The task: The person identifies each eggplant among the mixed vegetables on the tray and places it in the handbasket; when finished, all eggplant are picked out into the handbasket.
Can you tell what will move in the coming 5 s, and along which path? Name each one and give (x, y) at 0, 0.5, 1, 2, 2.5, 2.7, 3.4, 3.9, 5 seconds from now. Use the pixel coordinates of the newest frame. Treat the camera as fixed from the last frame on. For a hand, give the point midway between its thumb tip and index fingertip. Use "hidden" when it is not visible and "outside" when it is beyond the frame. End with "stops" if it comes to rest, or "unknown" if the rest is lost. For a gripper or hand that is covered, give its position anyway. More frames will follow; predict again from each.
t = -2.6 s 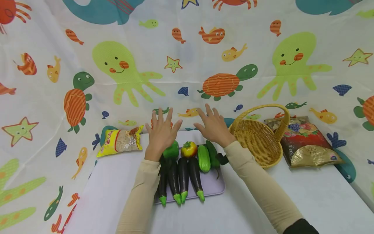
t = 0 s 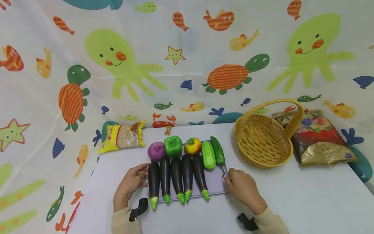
dark purple eggplant with green stem: (200, 175) (200, 175) (200, 175) (200, 175) (201, 178) (201, 178) (214, 185) (259, 173) (253, 151)
yellow wicker handbasket: (264, 140) (264, 140) (263, 139) (264, 147) stops
right hand: (225, 181) (230, 188) (262, 160) (244, 170) (201, 195) (201, 195) (224, 190) (281, 165) (246, 132)

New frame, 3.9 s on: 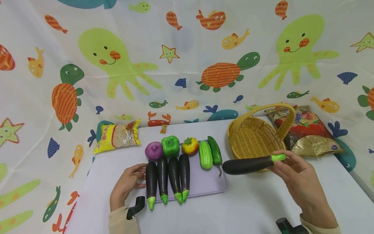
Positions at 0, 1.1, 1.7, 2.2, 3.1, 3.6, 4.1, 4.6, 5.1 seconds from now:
dark purple eggplant with green stem: (251, 165) (246, 146) (245, 150) stops
right hand: (272, 157) (240, 128) (235, 135) (231, 139) (234, 136) (240, 134) (217, 159) (181, 182) (183, 182)

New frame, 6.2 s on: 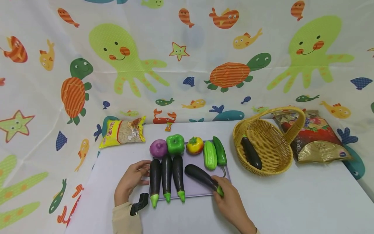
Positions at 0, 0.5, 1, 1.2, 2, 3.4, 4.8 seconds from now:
dark purple eggplant with green stem: (202, 178) (208, 183) (213, 184) (217, 183) (260, 175) (261, 152) (256, 150)
right hand: (210, 186) (219, 188) (229, 182) (232, 180) (271, 150) (250, 134) (244, 134)

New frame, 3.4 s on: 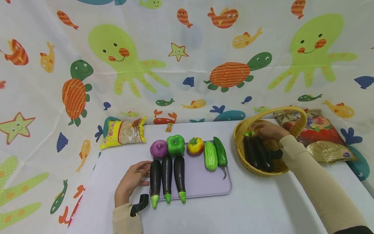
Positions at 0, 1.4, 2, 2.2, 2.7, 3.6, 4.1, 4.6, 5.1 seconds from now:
dark purple eggplant with green stem: (179, 176) (179, 176) (179, 176) (179, 176) (179, 176) (179, 176) (180, 176) (187, 175) (188, 176)
right hand: (251, 134) (245, 134) (248, 132) (248, 132) (245, 160) (178, 193) (181, 192) (194, 187) (197, 184)

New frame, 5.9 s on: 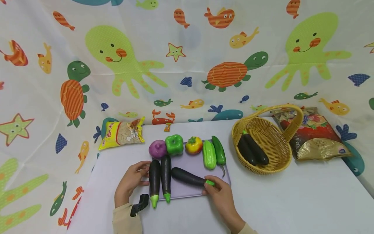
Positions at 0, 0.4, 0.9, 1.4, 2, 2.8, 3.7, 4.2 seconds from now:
dark purple eggplant with green stem: (190, 177) (193, 181) (193, 182) (199, 187) (220, 195) (263, 160) (271, 142) (265, 143)
right hand: (202, 182) (206, 182) (209, 181) (217, 178) (237, 175) (266, 134) (258, 122) (252, 127)

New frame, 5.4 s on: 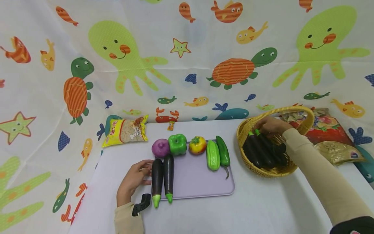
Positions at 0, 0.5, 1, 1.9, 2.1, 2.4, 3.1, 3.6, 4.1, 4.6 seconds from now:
dark purple eggplant with green stem: (169, 176) (169, 176) (169, 176) (169, 176) (169, 176) (169, 176) (170, 174) (173, 176) (182, 175) (184, 176)
right hand: (255, 131) (257, 130) (257, 134) (197, 177) (184, 179) (172, 184) (165, 189) (175, 191) (190, 183) (194, 178)

